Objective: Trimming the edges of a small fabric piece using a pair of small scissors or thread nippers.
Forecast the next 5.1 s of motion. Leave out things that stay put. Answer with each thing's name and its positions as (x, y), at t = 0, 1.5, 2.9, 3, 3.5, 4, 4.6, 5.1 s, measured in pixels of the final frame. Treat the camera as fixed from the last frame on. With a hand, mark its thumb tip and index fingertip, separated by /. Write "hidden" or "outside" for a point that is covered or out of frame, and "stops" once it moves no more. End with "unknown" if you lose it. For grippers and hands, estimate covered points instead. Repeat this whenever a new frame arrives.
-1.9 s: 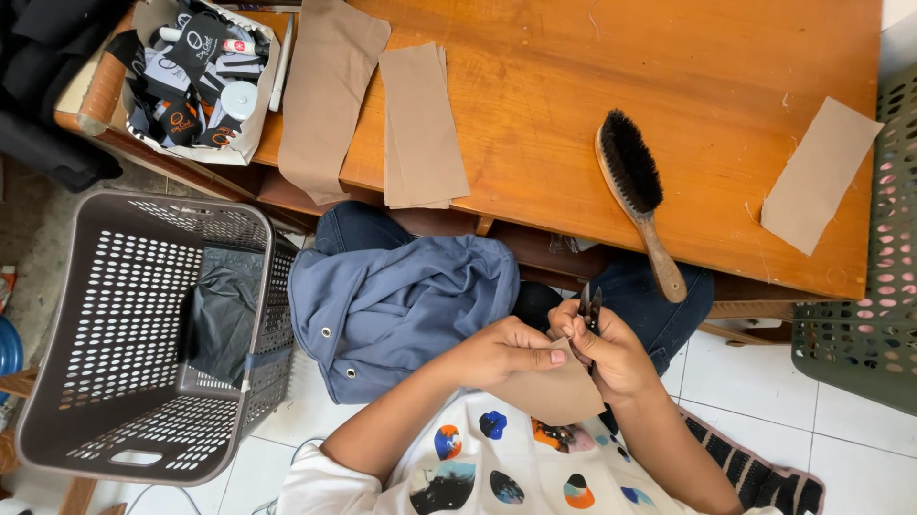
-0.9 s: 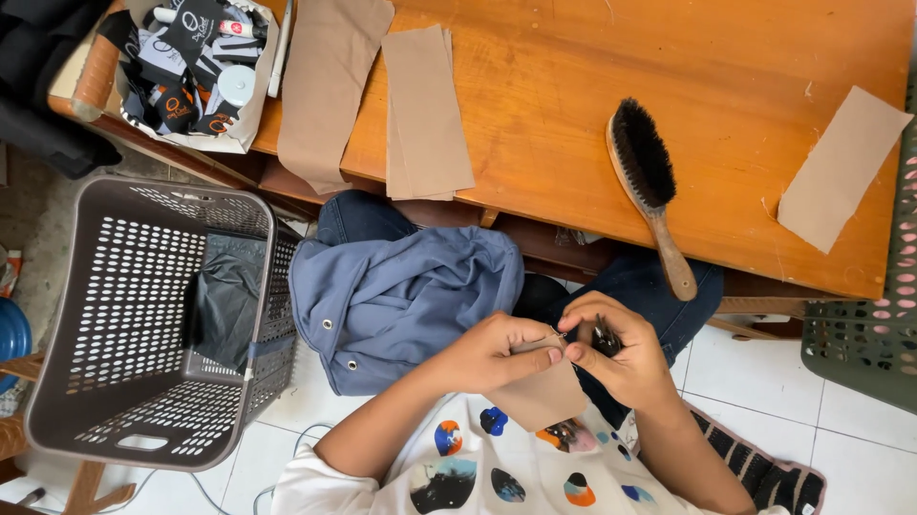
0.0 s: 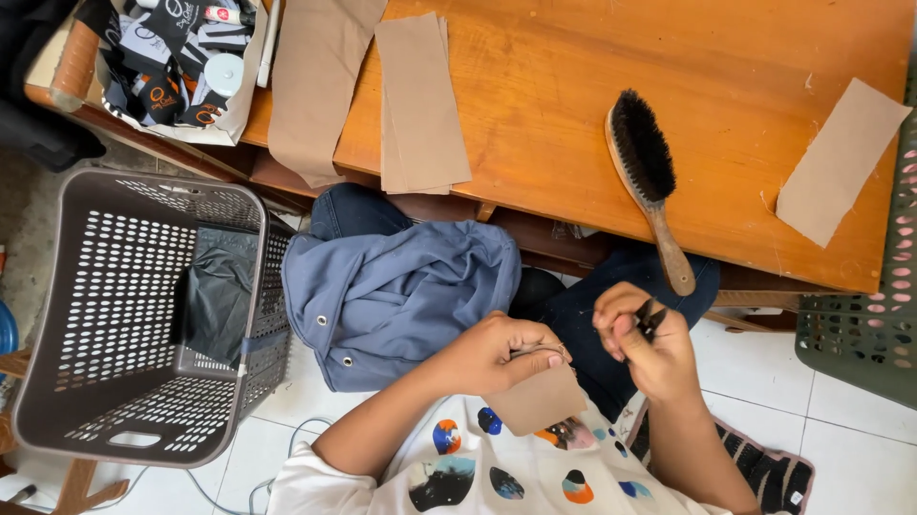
small tan fabric piece: (539, 395) (538, 392) (534, 378) (535, 379) (545, 390) (536, 368) (538, 378) (542, 392)
black thread nippers: (646, 319) (595, 339) (609, 314) (623, 306) (616, 302) (628, 328) (619, 309) (610, 307)
left hand: (562, 357)/(568, 363) (553, 357)/(562, 359) (549, 365)/(551, 317) (549, 366)/(554, 326) (562, 358)/(568, 359) (543, 348)/(542, 331) (549, 367)/(554, 334) (556, 363)/(558, 364)
right hand: (622, 316)/(607, 331) (560, 331)/(559, 345) (582, 310)/(579, 323) (597, 299)/(591, 312) (591, 298)/(589, 310) (597, 326)/(584, 333) (589, 305)/(585, 316) (587, 307)/(581, 319)

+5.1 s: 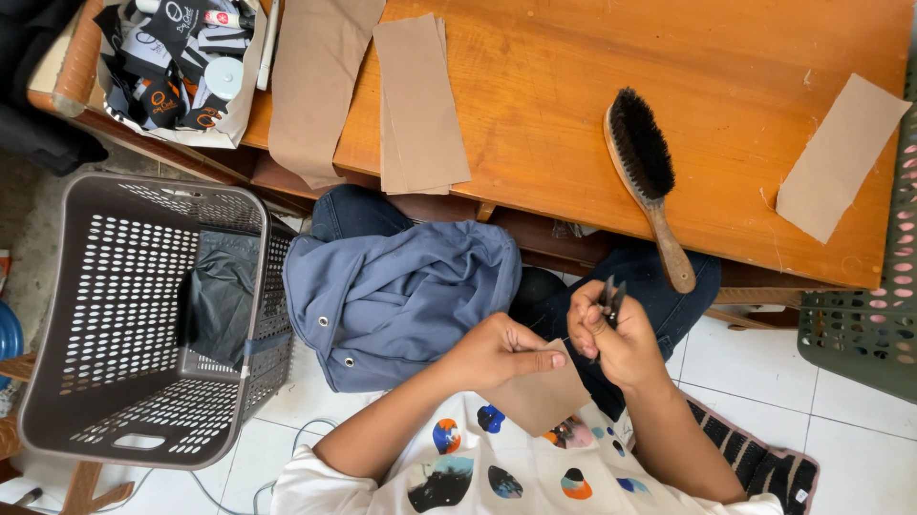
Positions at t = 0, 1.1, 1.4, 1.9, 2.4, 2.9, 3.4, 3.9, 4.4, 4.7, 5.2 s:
small tan fabric piece: (542, 391) (541, 356) (549, 365) (548, 367) (548, 371) (548, 367) (547, 366) (527, 347) stops
black thread nippers: (609, 305) (618, 309) (633, 297) (597, 316) (603, 301) (591, 311) (602, 313) (606, 331) (614, 325) (614, 327) (603, 324)
left hand: (556, 361)/(558, 362) (555, 365)/(557, 327) (560, 370)/(559, 348) (556, 357)/(552, 353) (560, 366)/(554, 361) (553, 363)/(544, 360) (554, 358)/(550, 352) (519, 294)/(526, 303) (511, 299)/(515, 313) (527, 316)/(523, 314) (542, 357)/(537, 326)
right hand: (586, 305)/(580, 317) (578, 311)/(579, 318) (604, 296)/(598, 307) (559, 323)/(560, 328) (578, 295)/(574, 316) (569, 310)/(568, 327) (582, 307)/(580, 328) (591, 336)/(583, 352) (579, 329)/(567, 319) (569, 330)/(568, 337) (565, 324)/(567, 338)

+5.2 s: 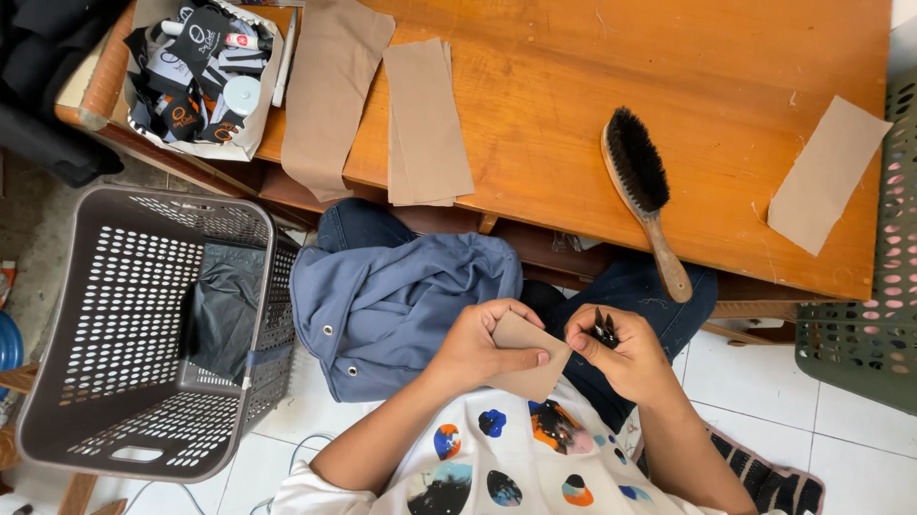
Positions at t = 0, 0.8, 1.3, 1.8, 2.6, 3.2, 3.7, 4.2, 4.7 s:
small tan fabric piece: (530, 356) (527, 361) (528, 363) (527, 359) (532, 369) stops
left hand: (544, 363)/(539, 332) (537, 371)/(537, 318) (546, 364)/(543, 334) (546, 354)/(540, 330) (541, 342)/(545, 334) (538, 334)/(546, 326) stops
right hand: (567, 330)/(568, 344) (559, 326)/(560, 343) (570, 323)/(567, 340) (556, 332)/(559, 326) (557, 333)/(558, 327) (550, 335)/(550, 331) stops

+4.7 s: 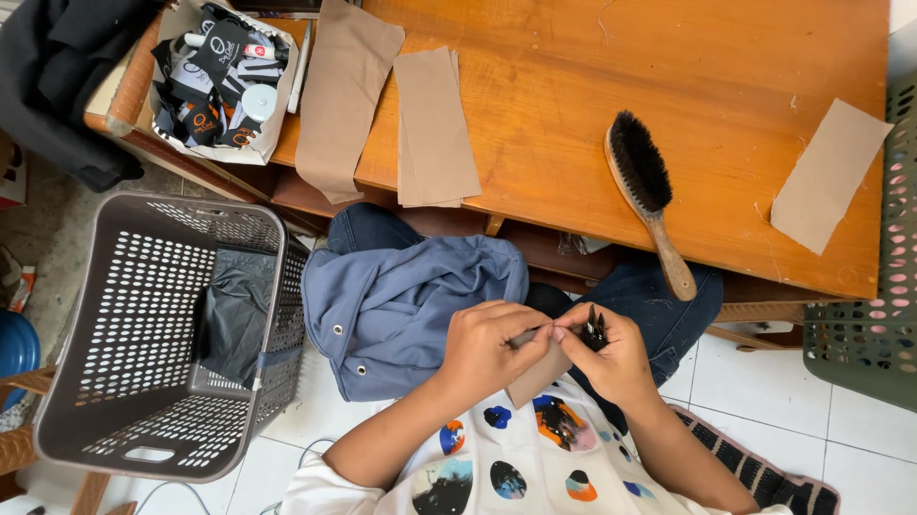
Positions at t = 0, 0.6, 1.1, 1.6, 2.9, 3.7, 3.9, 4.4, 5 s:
small tan fabric piece: (537, 369) (536, 363) (535, 359) (539, 361) (539, 372) (538, 370) (538, 371) (533, 356) (540, 346)
black thread nippers: (593, 330) (590, 329) (601, 330) (617, 339) (595, 338) (597, 332) (596, 333) (594, 335) (609, 324)
left hand: (549, 325)/(551, 323) (532, 311)/(539, 316) (553, 329)/(553, 320) (553, 343)/(555, 330) (546, 332)/(545, 334) (544, 337)/(549, 331) (550, 336)/(550, 331) (515, 304)/(520, 306) (550, 334)/(547, 318)
right hand: (555, 329)/(556, 327) (558, 326)/(556, 323) (565, 323)/(563, 320) (579, 327)/(570, 321) (562, 322)/(562, 336) (558, 330)/(556, 321) (556, 329)/(554, 329) (556, 327)/(556, 331) (574, 317)/(572, 308)

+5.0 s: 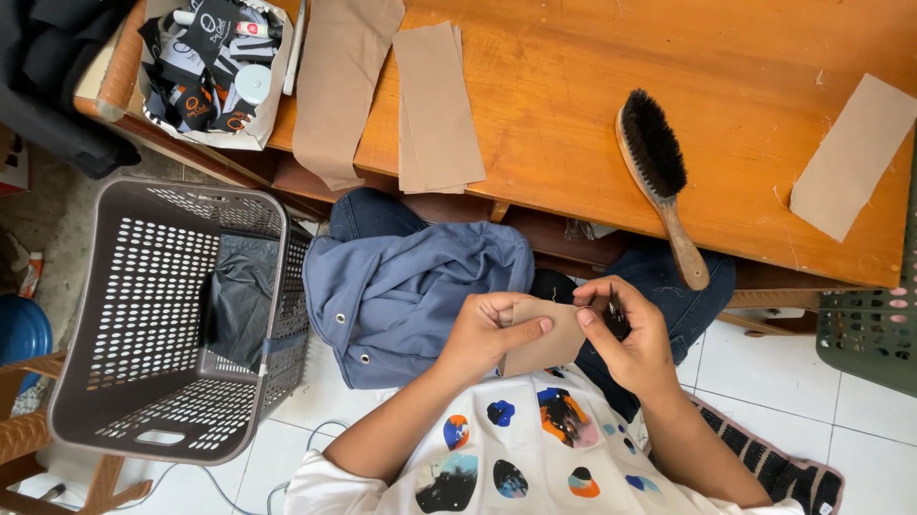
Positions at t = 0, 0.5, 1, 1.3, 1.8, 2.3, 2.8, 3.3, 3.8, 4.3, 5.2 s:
small tan fabric piece: (545, 338) (556, 350) (561, 357) (561, 357) (551, 361) (559, 356) (562, 370) (553, 359) (546, 350) (550, 359) (555, 374)
black thread nippers: (616, 316) (607, 313) (613, 311) (617, 318) (663, 316) (619, 330) (595, 335) (603, 336) (599, 329) stops
left hand: (554, 326)/(552, 310) (560, 332)/(564, 322) (563, 347)/(567, 341) (566, 353)/(570, 342) (535, 345)/(540, 344) (561, 339)/(569, 333) (566, 358)/(575, 351) (562, 333)/(564, 324) (540, 312)/(549, 309) (550, 325)/(560, 320) (557, 337)/(559, 335)
right hand: (580, 309)/(578, 299) (573, 310)/(570, 321) (592, 308)/(594, 329) (593, 316)/(594, 338) (645, 312)/(629, 331) (567, 339)/(570, 307) (575, 336)/(577, 354) (557, 355)/(568, 320) (559, 323)/(566, 324) (559, 321)/(559, 323) (572, 310)/(570, 335)

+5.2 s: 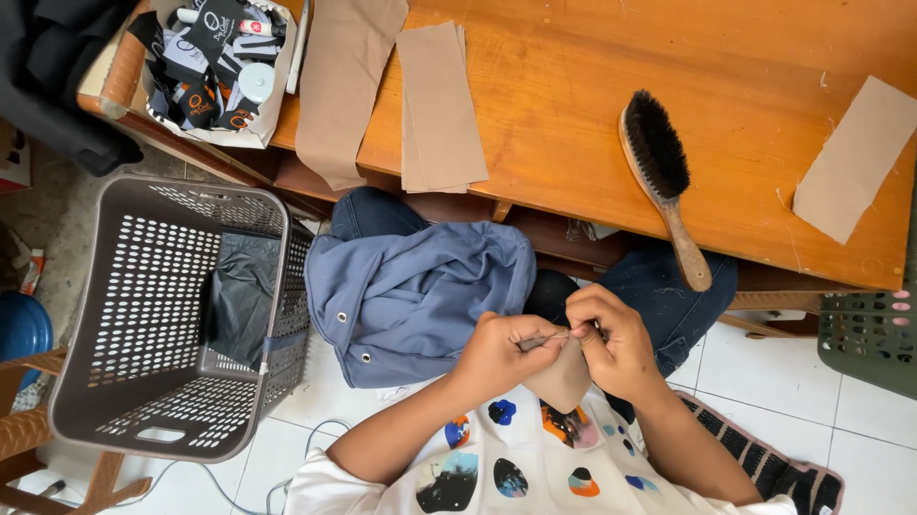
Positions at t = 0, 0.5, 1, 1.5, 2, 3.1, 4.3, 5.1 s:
small tan fabric piece: (557, 375) (514, 343) (537, 353) (536, 355) (543, 359) (558, 390) (558, 368) (534, 337)
black thread nippers: (598, 329) (639, 335) (609, 333) (621, 324) (622, 313) (666, 324) (639, 315) (675, 312)
left hand: (560, 338)/(562, 336) (499, 293)/(508, 306) (516, 306)/(522, 330) (553, 341)/(548, 328) (558, 349)/(552, 340) (564, 365)/(557, 385) (564, 348)/(567, 341) (509, 303)/(523, 334)
right hand: (575, 312)/(573, 337) (609, 330)/(608, 343) (562, 336)/(564, 336) (573, 324)/(572, 324) (592, 303)/(588, 316) (640, 309)/(630, 327) (616, 305)/(609, 325) (636, 295)/(630, 284)

